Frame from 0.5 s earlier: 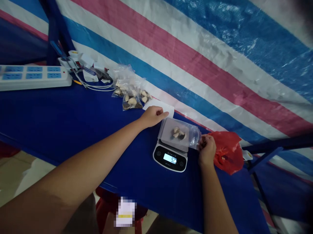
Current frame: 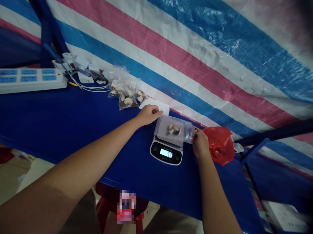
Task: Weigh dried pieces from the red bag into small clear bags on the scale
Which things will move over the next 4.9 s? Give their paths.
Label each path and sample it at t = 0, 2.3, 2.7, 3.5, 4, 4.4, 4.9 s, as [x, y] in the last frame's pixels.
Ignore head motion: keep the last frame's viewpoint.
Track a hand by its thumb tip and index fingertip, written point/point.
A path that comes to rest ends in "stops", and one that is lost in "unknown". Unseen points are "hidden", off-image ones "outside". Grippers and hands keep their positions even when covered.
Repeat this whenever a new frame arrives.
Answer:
pale dried piece with dark rind: hidden hidden [218, 169] [196, 133] [187, 135] [184, 135] [184, 135]
left hand: [163, 113]/[155, 116] [162, 113]/[156, 116] [162, 112]/[155, 116] [164, 112]/[156, 115] [165, 115]/[157, 116] [162, 105]/[157, 107] [155, 101]/[145, 107]

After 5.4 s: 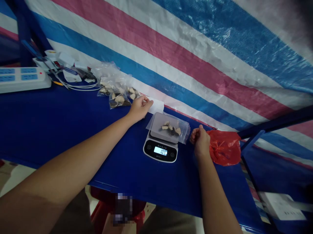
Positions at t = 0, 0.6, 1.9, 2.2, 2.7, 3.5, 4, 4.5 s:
small clear zip bag with dried pieces: [170, 129] [170, 114] [172, 127] stops
red plastic bag: [224, 148] [224, 148] [224, 148] [224, 148] [224, 148] [224, 148] [232, 152] [222, 148]
left hand: [153, 102]/[148, 105] [153, 100]/[151, 112] [150, 102]/[143, 104] [150, 102]/[138, 106] [147, 101]/[138, 108] [154, 101]/[158, 106] [139, 95]/[141, 108] [144, 96]/[144, 109]
right hand: [200, 124]/[194, 133] [181, 103]/[181, 113] [196, 125]/[197, 136] [191, 125]/[193, 135] [192, 125]/[194, 134] [197, 123]/[191, 133] [214, 128]/[208, 135] [227, 142]/[224, 140]

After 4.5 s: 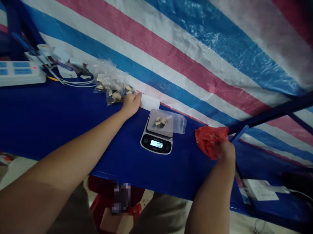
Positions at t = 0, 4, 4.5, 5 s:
red plastic bag: [211, 141] [202, 137] stops
left hand: [140, 93]/[141, 106] [145, 97]/[142, 108] [164, 121]/[166, 117] [161, 120]/[166, 117]
right hand: [216, 136]/[214, 134] [232, 134]/[227, 133] [186, 123]/[188, 130] [179, 127]/[178, 128]

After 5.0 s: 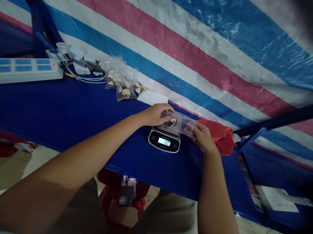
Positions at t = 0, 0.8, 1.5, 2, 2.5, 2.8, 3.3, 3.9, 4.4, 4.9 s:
small clear zip bag with dried pieces: [179, 124] [178, 112] [177, 110] [178, 112] [179, 108] [184, 103] [186, 105] [179, 109] [177, 112] [175, 114]
left hand: [170, 118]/[175, 115] [169, 104]/[166, 101] [168, 109]/[168, 109] [173, 114]/[172, 117] [187, 126]/[188, 128] [188, 126]/[189, 129] [187, 119]/[180, 123] [175, 116]/[182, 107] [179, 109]/[180, 111] [175, 108]/[177, 110]
right hand: [188, 126]/[187, 126] [187, 119]/[185, 120] [178, 118]/[176, 117] [176, 119]/[174, 115] [188, 113]/[187, 114] [196, 108]/[188, 110] [197, 108]/[191, 111] [180, 114]/[179, 116] [173, 120]/[177, 122] [179, 119]/[180, 123]

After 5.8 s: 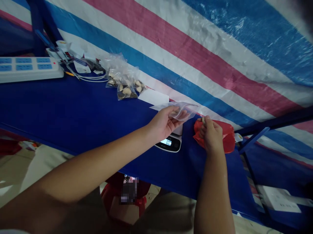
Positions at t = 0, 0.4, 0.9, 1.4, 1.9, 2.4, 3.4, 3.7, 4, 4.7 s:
small clear zip bag with dried pieces: [180, 112] [186, 113] [184, 104] [173, 122] stops
small pale dried piece: [203, 120] [203, 119] [203, 119] [203, 120] [215, 125] [217, 125] [208, 134] [203, 134] [204, 139] [187, 158]
left hand: [179, 108]/[181, 108] [187, 112]/[188, 110] [190, 104]/[190, 103] [176, 134]/[180, 134] [147, 87]/[144, 93] [157, 96]/[153, 100] stops
right hand: [206, 114]/[199, 121] [207, 115]/[203, 124] [209, 115]/[201, 121] [208, 116]/[200, 122] [218, 122]/[214, 128] [220, 121]/[213, 130] [207, 129]/[204, 129] [201, 133]/[201, 126] [200, 139]/[201, 131] [183, 159]/[181, 167]

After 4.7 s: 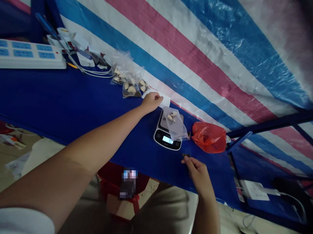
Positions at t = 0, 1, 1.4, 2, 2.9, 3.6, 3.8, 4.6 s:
small pale dried piece: [186, 156] [187, 161] [188, 159] [189, 157] [176, 129] stops
small dark dried piece: [190, 135] [190, 135] [190, 135] [190, 135] [190, 135] [190, 135] [190, 134] [200, 144]
right hand: [185, 156]/[181, 163] [185, 157]/[185, 151] [187, 160]/[192, 151] [190, 159]/[188, 157] [180, 134]/[182, 137] [191, 140]/[193, 134] [189, 136]/[189, 130] [206, 137]/[204, 140]

